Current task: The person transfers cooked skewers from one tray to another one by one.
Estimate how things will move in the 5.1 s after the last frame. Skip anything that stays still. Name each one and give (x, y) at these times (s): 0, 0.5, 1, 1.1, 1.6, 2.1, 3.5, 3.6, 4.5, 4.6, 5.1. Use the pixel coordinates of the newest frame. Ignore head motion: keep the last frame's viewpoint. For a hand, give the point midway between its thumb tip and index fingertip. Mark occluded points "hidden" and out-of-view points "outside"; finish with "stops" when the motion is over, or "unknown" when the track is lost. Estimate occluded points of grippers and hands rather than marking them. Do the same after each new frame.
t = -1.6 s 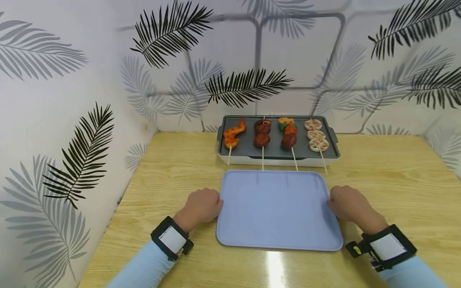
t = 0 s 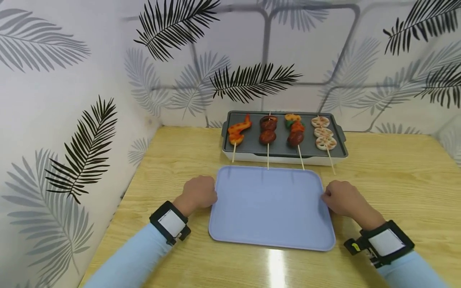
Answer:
light blue plastic tray: (271, 207) (293, 210) stops
lotus root slice skewer: (323, 134) (323, 134) (323, 134) (323, 134) (323, 134) (334, 132) (340, 204) (340, 203) (335, 201) stops
left hand: (213, 192) (231, 194) stops
right hand: (320, 196) (339, 199) (342, 177) (338, 167) (326, 163) (334, 164) (346, 242) (347, 241) (334, 190) (322, 177) (296, 160)

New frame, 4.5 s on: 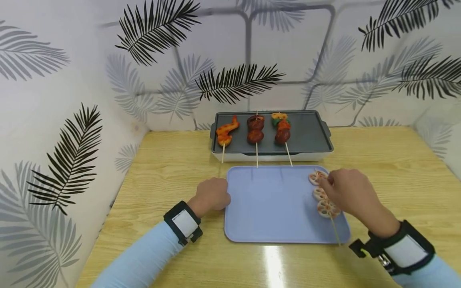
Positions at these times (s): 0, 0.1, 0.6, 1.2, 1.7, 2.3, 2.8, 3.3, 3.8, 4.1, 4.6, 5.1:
mixed vegetable and meat skewer: (283, 128) (283, 128) (283, 128) (283, 129) (288, 130) (303, 145) (308, 177) (305, 194) (303, 191) stops
right hand: (320, 184) (309, 172) (284, 157) (285, 156) (291, 157) (304, 180) (308, 213) (307, 227) (305, 224) (305, 225) (293, 185) (256, 160)

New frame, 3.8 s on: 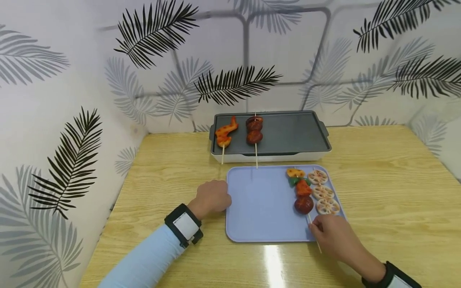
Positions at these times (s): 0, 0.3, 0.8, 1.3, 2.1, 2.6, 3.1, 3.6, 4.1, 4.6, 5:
dark brown meat skewer: (254, 130) (254, 130) (254, 130) (254, 130) (254, 131) (256, 137) (271, 153) (275, 189) (277, 193) stops
right hand: (305, 223) (305, 224) (292, 185) (256, 161) (257, 158) (260, 168) (278, 192) (281, 223) (282, 228) (282, 227) (319, 182)

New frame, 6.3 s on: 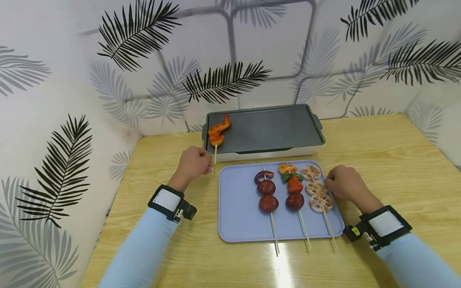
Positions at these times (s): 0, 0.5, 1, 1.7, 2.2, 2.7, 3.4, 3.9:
orange chicken wing skewer: (218, 131) (218, 131) (220, 132) (234, 173) (235, 186) (237, 192) stops
left hand: (215, 157) (220, 152) (222, 154) (235, 205) (237, 215) (238, 220) (223, 195) (222, 195)

